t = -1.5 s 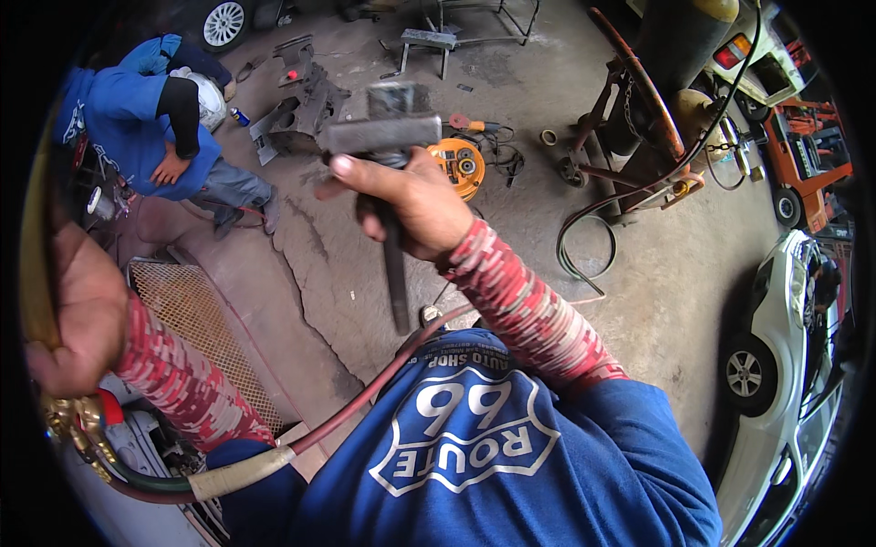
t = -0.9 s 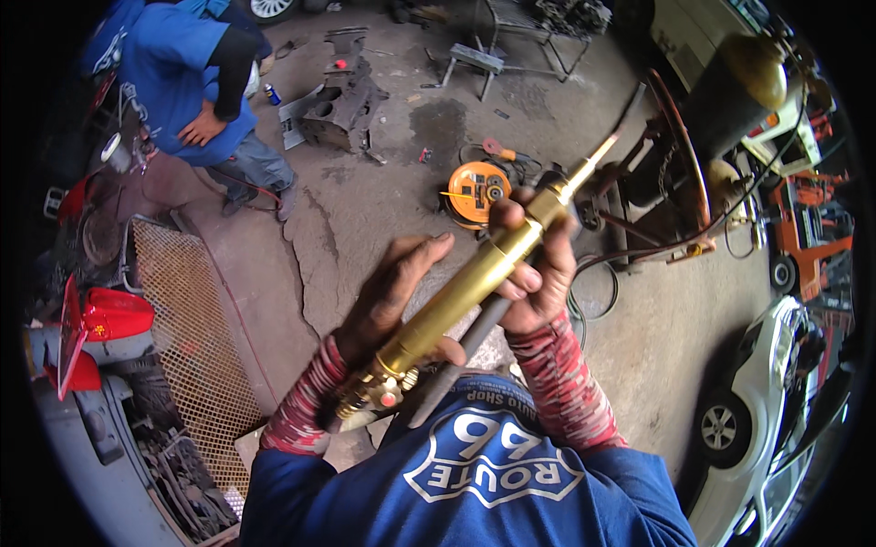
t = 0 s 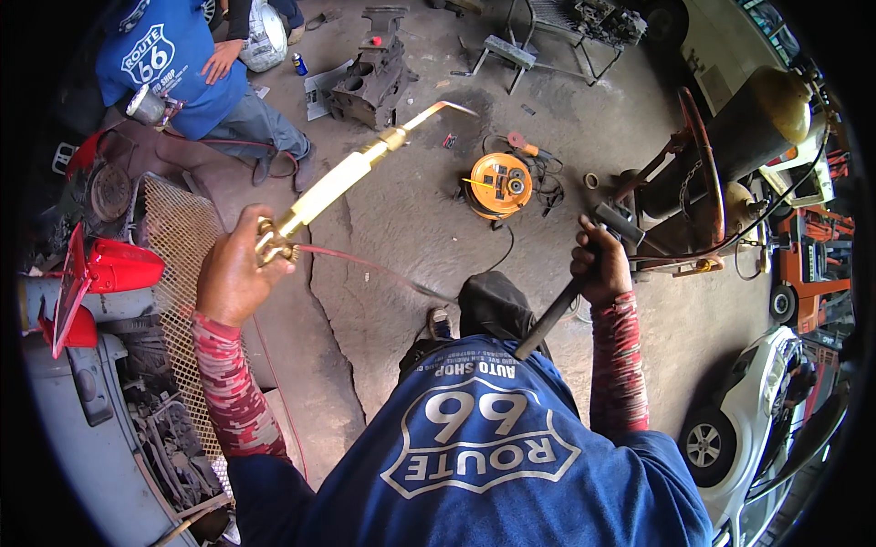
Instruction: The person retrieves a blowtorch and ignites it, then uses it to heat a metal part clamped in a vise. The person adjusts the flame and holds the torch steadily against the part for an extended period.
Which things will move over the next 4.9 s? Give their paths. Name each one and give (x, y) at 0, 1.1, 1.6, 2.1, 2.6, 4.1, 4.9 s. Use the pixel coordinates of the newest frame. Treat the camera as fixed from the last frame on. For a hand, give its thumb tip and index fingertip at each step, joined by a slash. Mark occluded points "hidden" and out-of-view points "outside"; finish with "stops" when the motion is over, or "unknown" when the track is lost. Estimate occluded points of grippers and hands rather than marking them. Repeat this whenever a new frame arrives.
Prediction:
brass gas torch with hose: (335, 185) (399, 104) outside outside outside (439, 96) (429, 98)
dark steel hammer: (578, 280) (557, 122) outside outside outside outside (436, 27)
left hand: (284, 263)/(271, 218) (383, 127)/(382, 130) (403, 3)/(410, 8) outside outside (451, 80)/(454, 80) (445, 75)/(449, 79)
right hand: (592, 226)/(584, 219) (541, 125)/(544, 126) outside outside outside outside (431, 23)/(430, 26)

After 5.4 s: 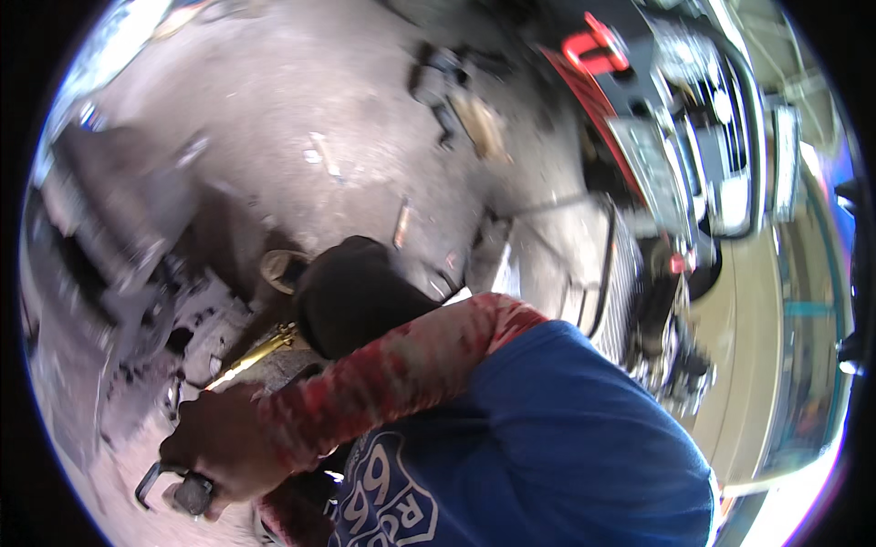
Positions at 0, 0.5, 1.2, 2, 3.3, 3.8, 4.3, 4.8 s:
dark steel hammer: (194, 492) (246, 425) (250, 449) (417, 264) outside (698, 17) (775, 118) (650, 206)
flat shiny metal plate: (151, 481) (207, 350) (218, 382) (409, 148) hidden (703, 31) (777, 126) hidden
left hand: (254, 387)/(257, 379) (252, 433)/(251, 385) (238, 415)/(242, 405) (428, 200)/(417, 210) outside (703, 31)/(694, 26) (774, 146)/(762, 139) (649, 209)/(644, 204)
right hand: (218, 510)/(196, 467) (425, 380)/(410, 301) (452, 388)/(475, 362) (591, 360)/(569, 355) (574, 337)/(542, 326) (580, 330)/(533, 292) outside/(373, 543) (331, 503)/(290, 425)

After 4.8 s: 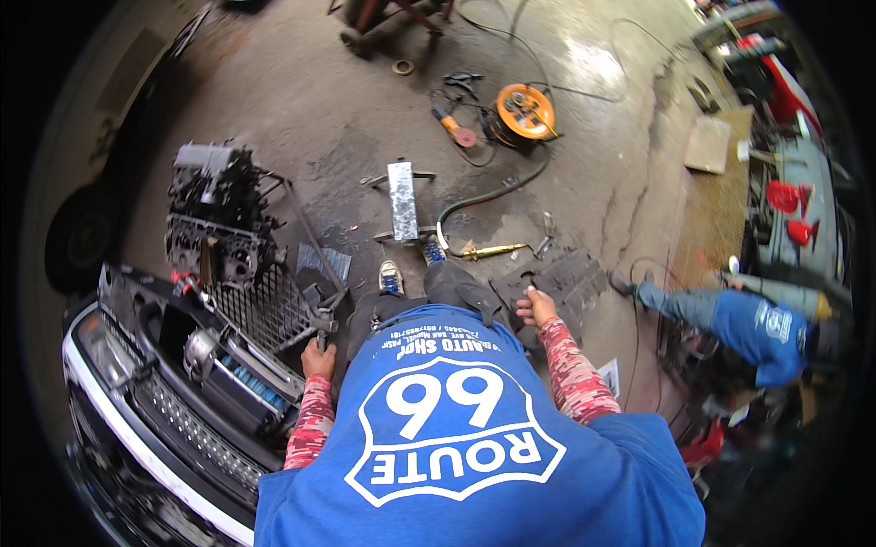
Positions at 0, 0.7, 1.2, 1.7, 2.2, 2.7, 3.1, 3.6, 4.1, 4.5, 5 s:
dark steel hammer: (322, 345) (415, 248) (503, 198) (541, 178) (516, 245) (489, 224) (452, 238) (467, 224) (479, 211) (486, 222) (486, 222)
flat shiny metal plate: hidden hidden hidden (507, 176) (473, 245) (516, 271) (498, 261) (478, 251) (461, 241) (468, 250) (541, 199)
steel locking pliers: (463, 82) (463, 82) (463, 82) (463, 82) (463, 82) (463, 82) (463, 82) (456, 82) (459, 80) (486, 75) (505, 160)
left hand: (331, 343)/(323, 345) (380, 248)/(372, 251) (460, 189)/(460, 185) (488, 175)/(485, 163) (476, 243)/(474, 235) (485, 250)/(495, 248) (510, 114)/(511, 124) (465, 95)/(460, 100) (460, 84)/(457, 87) (472, 76)/(466, 80) (491, 140)/(477, 144)
right hand: (529, 286)/(522, 292) (509, 326)/(502, 326) (486, 292)/(484, 289) (412, 265)/(396, 263) (471, 249)/(460, 245) (511, 266)/(507, 262) (471, 252)/(466, 255) (454, 242)/(452, 250) (454, 239)/(451, 245) (460, 248)/(461, 251) (525, 203)/(524, 191)

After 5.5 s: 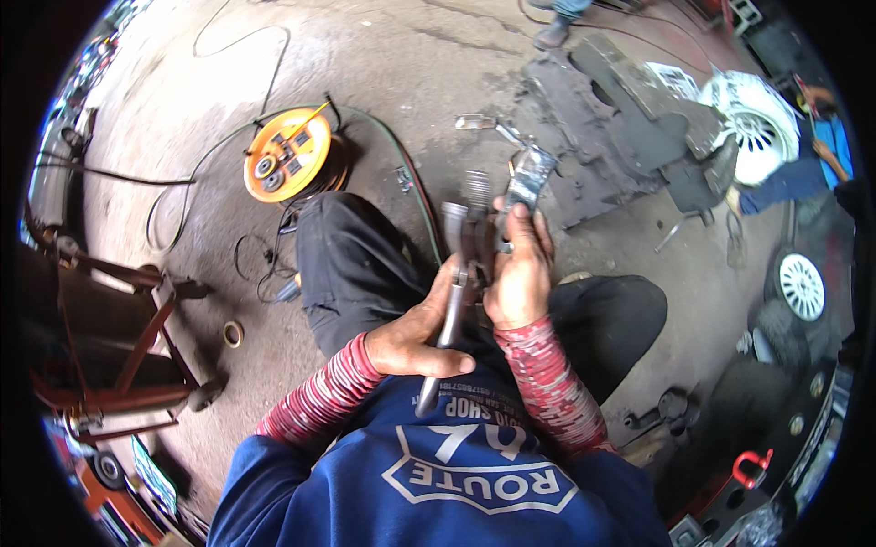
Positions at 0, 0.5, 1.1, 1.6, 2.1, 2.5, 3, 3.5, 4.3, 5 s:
flat shiny metal plate: (528, 178) (520, 178) (574, 161) (567, 168) (575, 172) (573, 161) (581, 157) (572, 166) (589, 162) (579, 177)
steel locking pliers: (456, 294) (465, 271) (493, 275) (499, 251) (508, 255) (510, 247) (523, 232) (526, 248) (520, 256) (515, 244)
left hand: (471, 369)/(469, 255) (471, 342)/(471, 258) (487, 333)/(485, 281) (490, 305)/(477, 255) (505, 309)/(491, 282) (510, 297)/(492, 267) (490, 293)/(489, 265) (513, 324)/(503, 254) (528, 287)/(512, 278) (519, 280)/(496, 270)
right hand: (519, 211)/(500, 204) (511, 208)/(486, 195) (569, 185)/(542, 165) (562, 191)/(537, 173) (565, 193)/(545, 177) (567, 182)/(545, 170) (570, 176)/(551, 165) (567, 192)/(547, 185) (580, 188)/(559, 169) (562, 201)/(543, 186)

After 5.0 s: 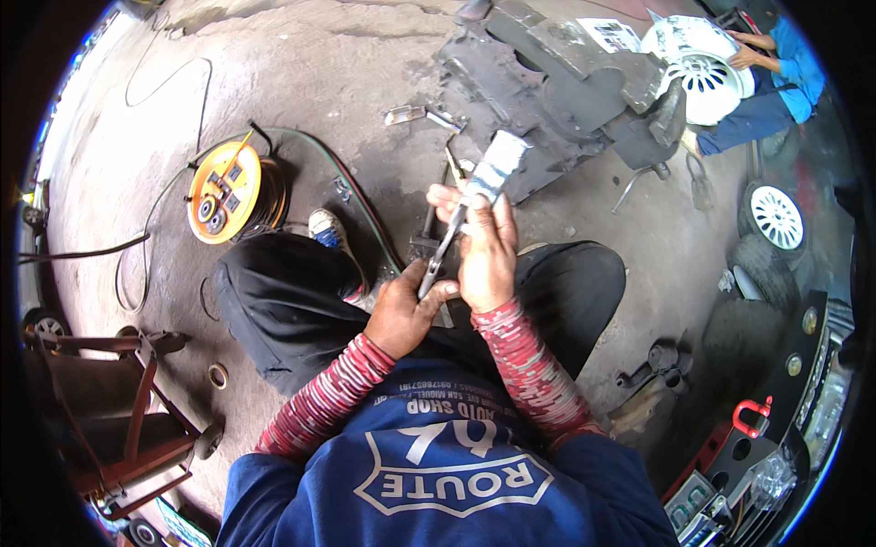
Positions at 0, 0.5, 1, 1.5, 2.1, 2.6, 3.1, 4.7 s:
brass gas torch with hose: (454, 170) (454, 170) (454, 170) (454, 170) (454, 170) (454, 170) (425, 125) (640, 162)
flat shiny metal plate: (495, 167) (479, 180) (536, 107) (528, 121) (498, 189) (508, 202) stops
steel locking pliers: (442, 250) (446, 242) (539, 200) (528, 175) (516, 218) stops
small orange lighter: (219, 185) (219, 185) (219, 185) (219, 185) (209, 197) (239, 186) (317, 164) hidden
left hand: (454, 285)/(433, 275) (440, 289)/(446, 277) (437, 228)/(440, 243) (422, 204)/(427, 212) (214, 195)/(214, 194) (200, 215)/(195, 226) (296, 158)/(296, 153) (462, 282)/(487, 216)
right hand: (482, 196)/(461, 182) (406, 277)/(426, 238) (526, 177)/(519, 174) (519, 175)/(519, 169) (511, 228)/(513, 223) (512, 232)/(520, 233) (456, 252)/(460, 254) (531, 184)/(540, 188)

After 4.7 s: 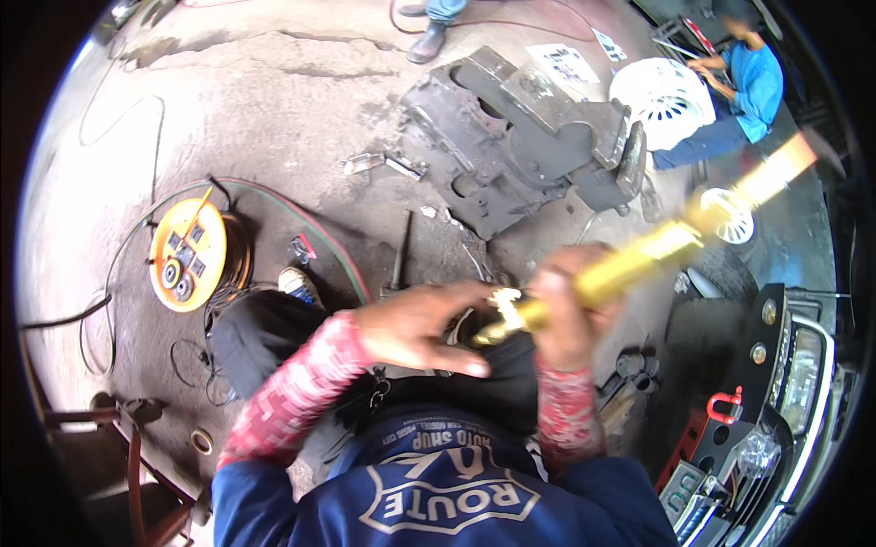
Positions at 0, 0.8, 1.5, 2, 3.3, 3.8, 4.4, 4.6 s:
brass gas torch with hose: (632, 261) (621, 312) (618, 310) (553, 322) (587, 343) (564, 354) (556, 321) (555, 341)
small orange lighter: hidden hidden hidden hidden (700, 334) (691, 328) (615, 388) (569, 377)
left hand: (472, 359)/(484, 293) (551, 363)/(554, 316) (543, 351)/(545, 334) (508, 391)/(494, 372) (521, 380)/(530, 360) (509, 385)/(523, 362) (505, 378)/(504, 345) (512, 390)/(502, 361)
right hand: (534, 275)/(542, 278) (678, 257)/(657, 283) (533, 341)/(521, 330) (499, 391)/(483, 371) (696, 342)/(696, 334) (701, 327)/(687, 342) (606, 382)/(615, 378) (552, 376)/(561, 356)

